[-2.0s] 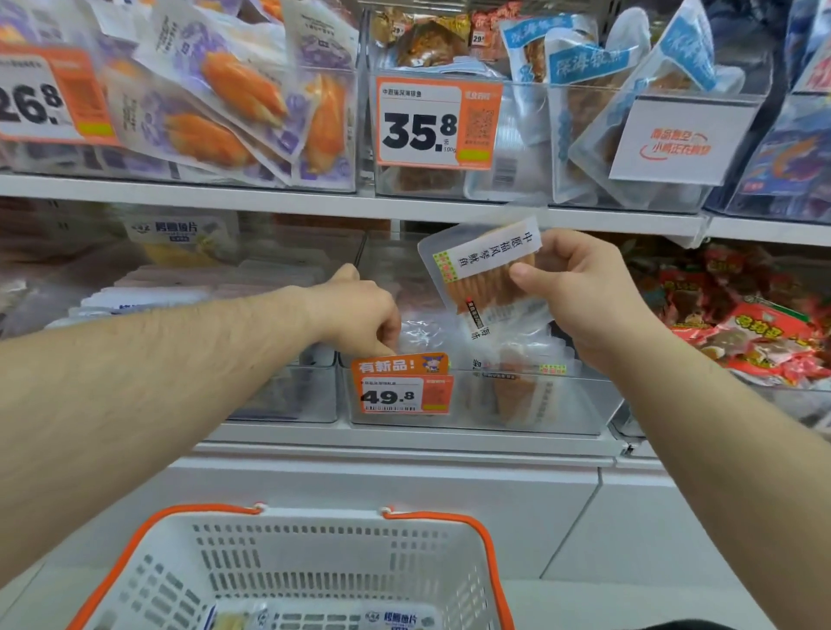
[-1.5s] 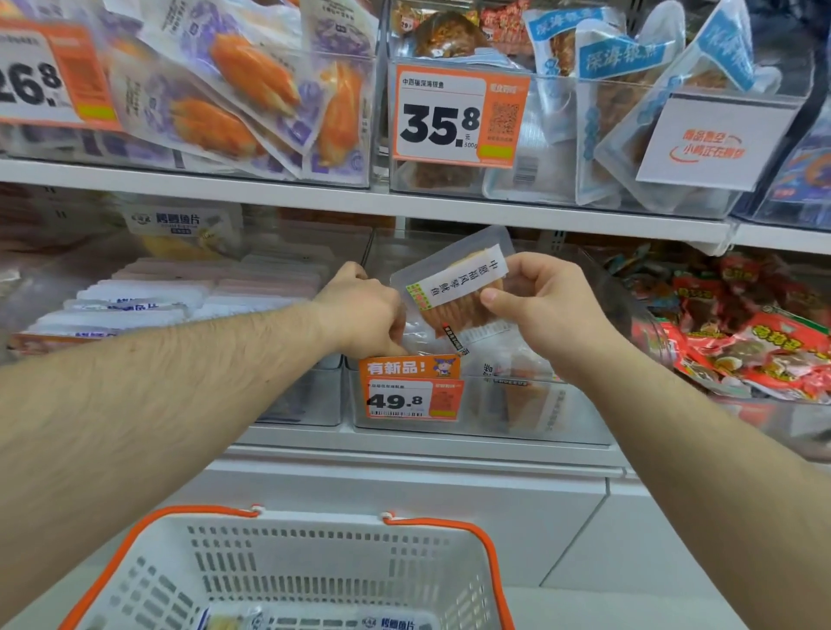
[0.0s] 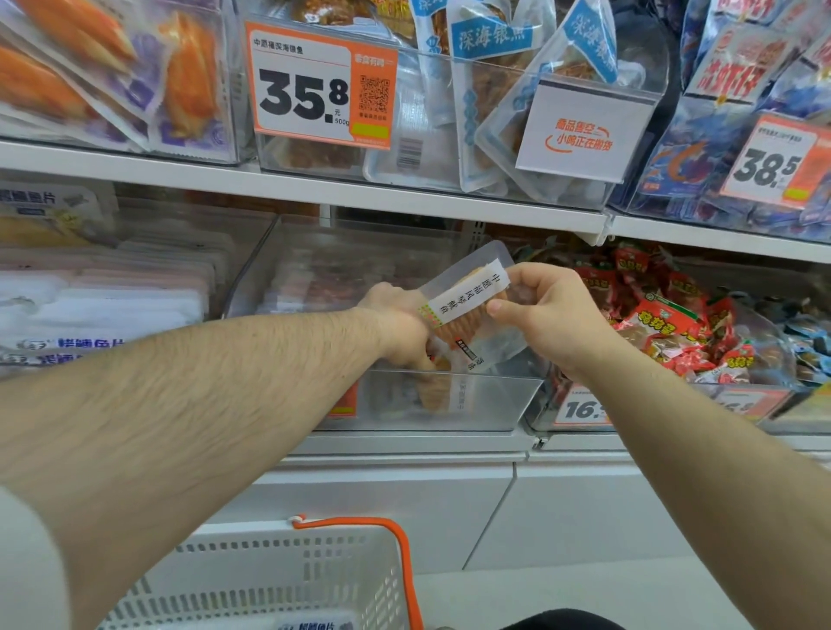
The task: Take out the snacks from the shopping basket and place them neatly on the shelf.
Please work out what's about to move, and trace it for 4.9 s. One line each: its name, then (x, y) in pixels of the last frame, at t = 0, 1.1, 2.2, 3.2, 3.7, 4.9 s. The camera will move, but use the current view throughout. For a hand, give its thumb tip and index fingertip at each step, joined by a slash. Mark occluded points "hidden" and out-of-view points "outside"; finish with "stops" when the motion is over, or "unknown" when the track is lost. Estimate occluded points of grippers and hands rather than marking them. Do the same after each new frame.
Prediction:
clear packet of brown fish strips: (473, 309) (549, 285) (375, 485) (417, 379) (405, 336) hidden
clear packet of brown fish strips: (439, 382) (408, 271) (316, 525) (342, 502) (364, 500) (404, 383)
left hand: (443, 363)/(431, 342) (387, 275)/(366, 277) (368, 422)/(361, 418) (333, 421)/(334, 422) (362, 398)/(354, 402) (340, 381)/(338, 368)
right hand: (489, 306)/(480, 293) (574, 290)/(556, 263) (360, 447)/(378, 465) (415, 336)/(435, 361) (360, 434)/(371, 397) (427, 356)/(416, 362)

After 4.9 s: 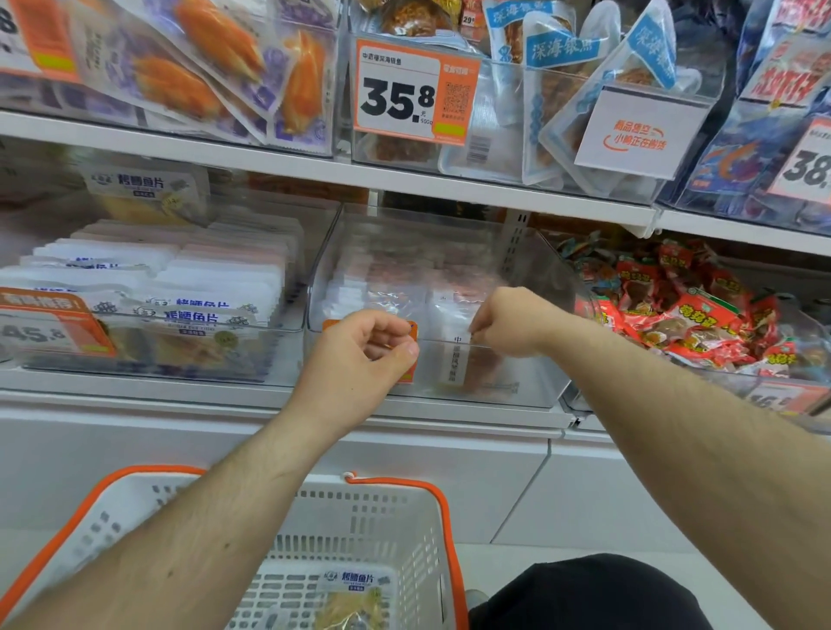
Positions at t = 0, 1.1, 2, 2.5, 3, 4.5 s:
white and blue cod fillet packet: hidden outside (243, 557) (118, 380) (138, 198) (125, 192)
left hand: (410, 344)/(412, 332) (215, 589)/(220, 589) (209, 542)/(206, 516) (95, 385)/(103, 370) outside/(0, 221) (7, 235)/(9, 216)
right hand: (478, 333)/(467, 339) (319, 623)/outside (279, 547)/(276, 546) (195, 377)/(185, 367) (191, 214)/(182, 216) (151, 183)/(171, 187)

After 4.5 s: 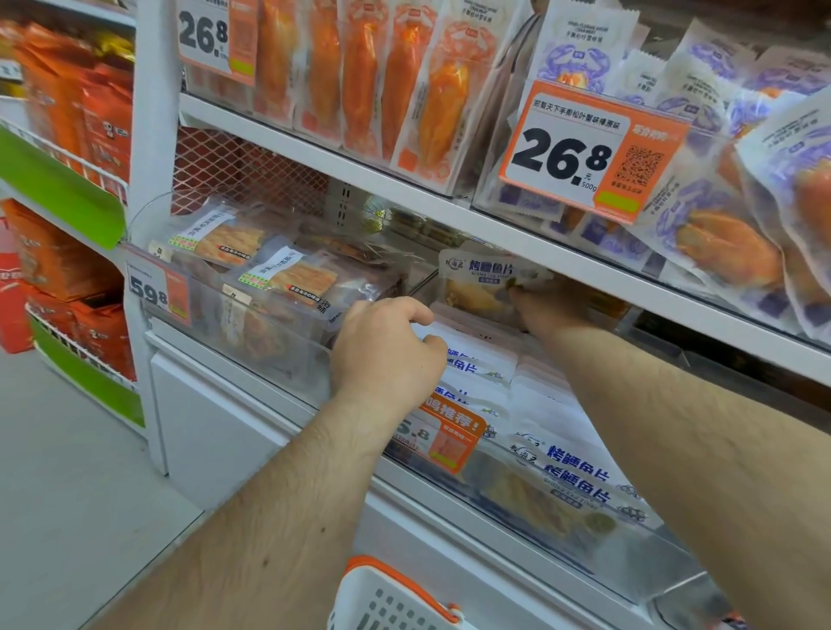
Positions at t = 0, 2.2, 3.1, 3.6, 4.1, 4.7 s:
white and blue cod fillet packet: hidden outside (536, 516) (581, 353) (547, 306) (489, 291)
left hand: (431, 326)/(432, 304) outside (492, 497)/(491, 472) (439, 357)/(418, 318) (436, 361)/(410, 321) (434, 361)/(414, 324)
right hand: (506, 280)/(512, 283) outside (579, 533)/(586, 543) (616, 364)/(607, 358) (572, 315)/(576, 323) (505, 304)/(518, 302)

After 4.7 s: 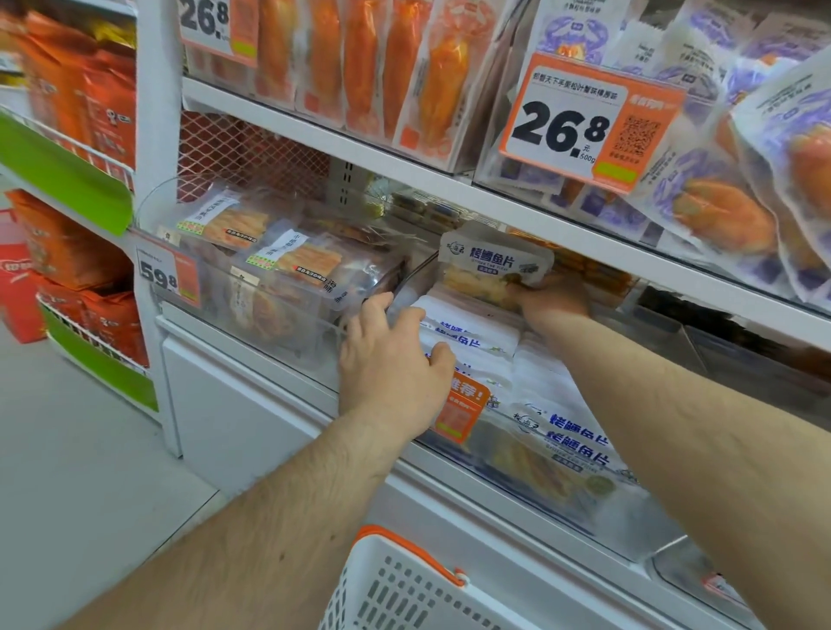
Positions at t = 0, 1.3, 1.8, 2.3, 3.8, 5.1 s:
white and blue cod fillet packet: outside outside outside outside (623, 348) (491, 277)
left hand: (438, 335)/(418, 301) (444, 621)/(436, 624) unknown
right hand: (507, 282)/(520, 281) (478, 604)/outside outside outside (646, 350)/(639, 371) (511, 281)/(522, 290)

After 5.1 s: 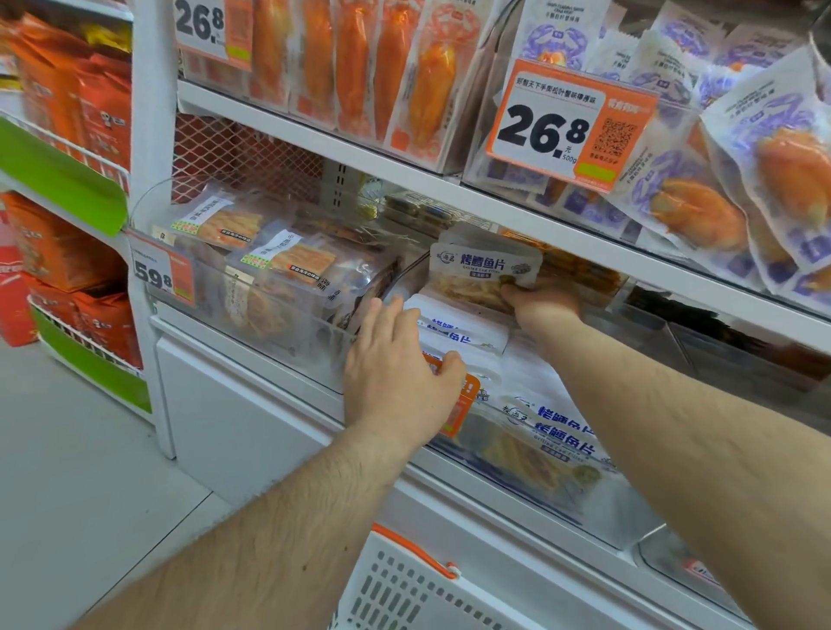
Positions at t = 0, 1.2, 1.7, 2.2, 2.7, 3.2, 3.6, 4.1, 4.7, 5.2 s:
white and blue cod fillet packet: outside outside outside outside outside (488, 534) (553, 433) (575, 309) (513, 291) (473, 274)
left hand: (451, 342)/(413, 298) (463, 535)/(455, 535) outside/(396, 629) outside (420, 573)/(400, 558) (441, 522)/(449, 504) (493, 419)/(492, 410) (448, 345)/(398, 288) stops
right hand: (500, 279)/(511, 288) (483, 400)/(476, 413) outside outside outside (532, 535)/(519, 530) (581, 444)/(580, 444) (599, 316)/(601, 320) (539, 290)/(547, 283) (486, 286)/(498, 293)

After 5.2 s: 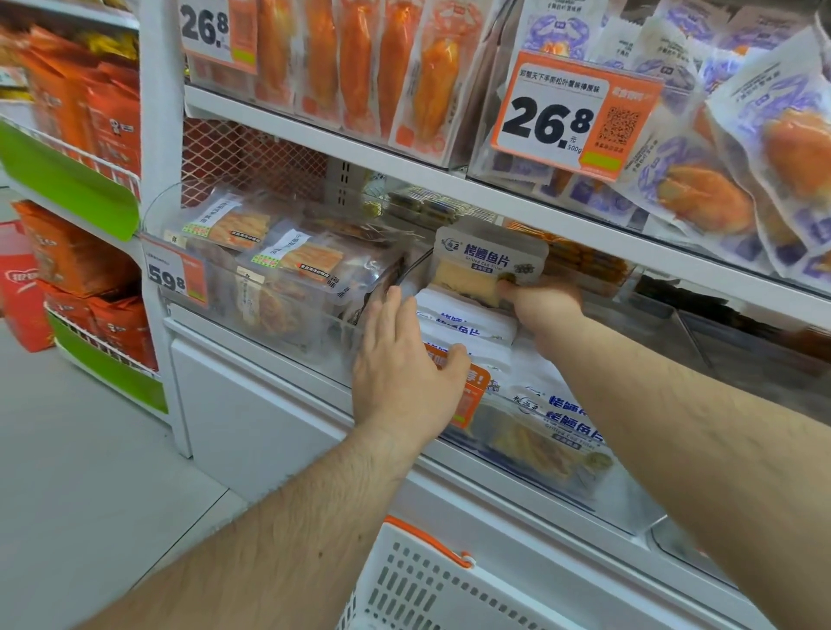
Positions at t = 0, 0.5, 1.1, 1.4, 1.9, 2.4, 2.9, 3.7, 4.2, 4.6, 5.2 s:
white and blue cod fillet packet: outside outside outside outside outside outside outside outside (658, 400) (580, 311) (548, 292)
left hand: (456, 336)/(404, 283) (457, 337)/(407, 286) (529, 421)/(527, 412) (475, 598)/(457, 576) outside outside outside/(429, 625) (498, 468)/(501, 471) (470, 340)/(463, 327) (450, 342)/(409, 304) (448, 338)/(407, 299)
right hand: (494, 279)/(506, 285) (492, 284)/(514, 293) (537, 326)/(527, 333) (507, 456)/(510, 468) outside outside outside (554, 514)/(546, 509) (627, 375)/(632, 396) (599, 303)/(603, 307) (569, 292)/(574, 283)

